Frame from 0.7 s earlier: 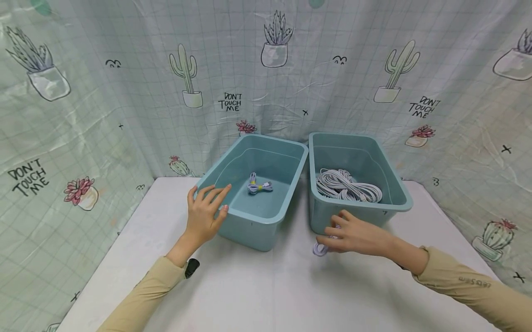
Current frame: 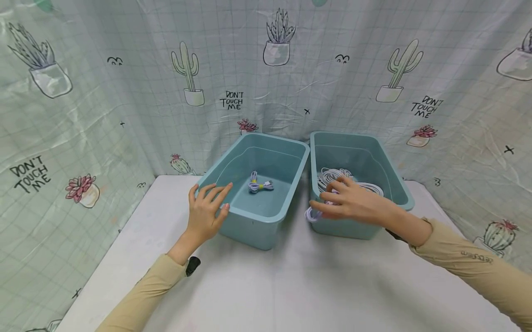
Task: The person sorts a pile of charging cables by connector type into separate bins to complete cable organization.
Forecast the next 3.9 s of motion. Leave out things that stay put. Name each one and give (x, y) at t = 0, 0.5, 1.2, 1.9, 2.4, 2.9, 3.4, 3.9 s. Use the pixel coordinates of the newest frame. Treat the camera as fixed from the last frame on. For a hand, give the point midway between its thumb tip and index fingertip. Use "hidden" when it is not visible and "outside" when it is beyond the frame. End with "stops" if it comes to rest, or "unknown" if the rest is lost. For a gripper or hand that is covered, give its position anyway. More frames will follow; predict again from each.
small bundled lavender charging cable: (313, 215) (299, 187) (267, 159) (251, 147) (252, 201) stops
right hand: (317, 212) (302, 187) (271, 159) (255, 147) (256, 139) (271, 142) (295, 151) (326, 171)

